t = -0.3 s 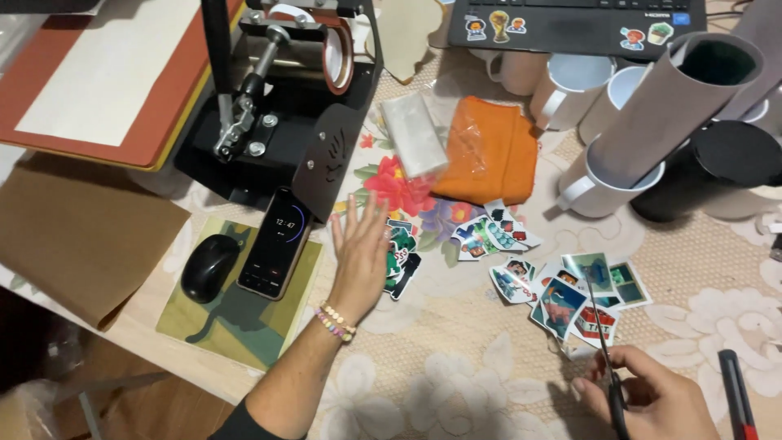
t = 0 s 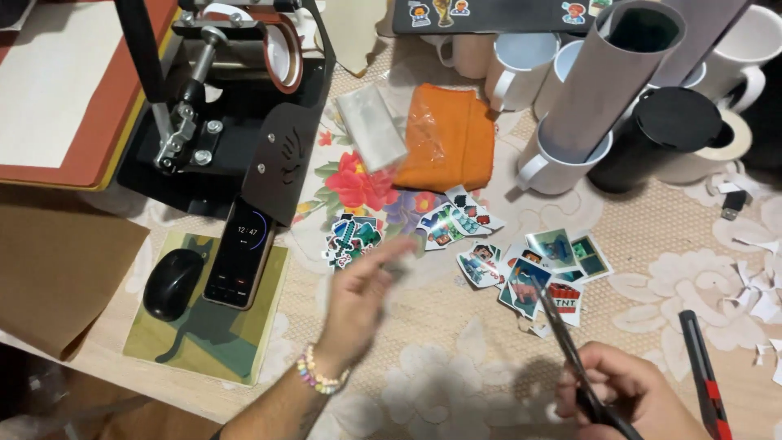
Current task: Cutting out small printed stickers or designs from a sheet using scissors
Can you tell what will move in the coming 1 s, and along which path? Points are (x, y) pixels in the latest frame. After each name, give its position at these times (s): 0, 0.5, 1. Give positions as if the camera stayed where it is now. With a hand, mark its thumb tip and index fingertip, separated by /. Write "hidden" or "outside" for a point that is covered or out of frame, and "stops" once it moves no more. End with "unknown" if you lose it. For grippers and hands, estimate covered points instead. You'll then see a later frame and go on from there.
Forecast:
black-handled scissors: (578, 373) (463, 355) (455, 332)
left hand: (395, 267)/(412, 246) (452, 296)/(461, 308) (451, 281)/(461, 293)
right hand: (571, 431)/(567, 384) (523, 379)/(525, 353) (539, 351)/(547, 354)

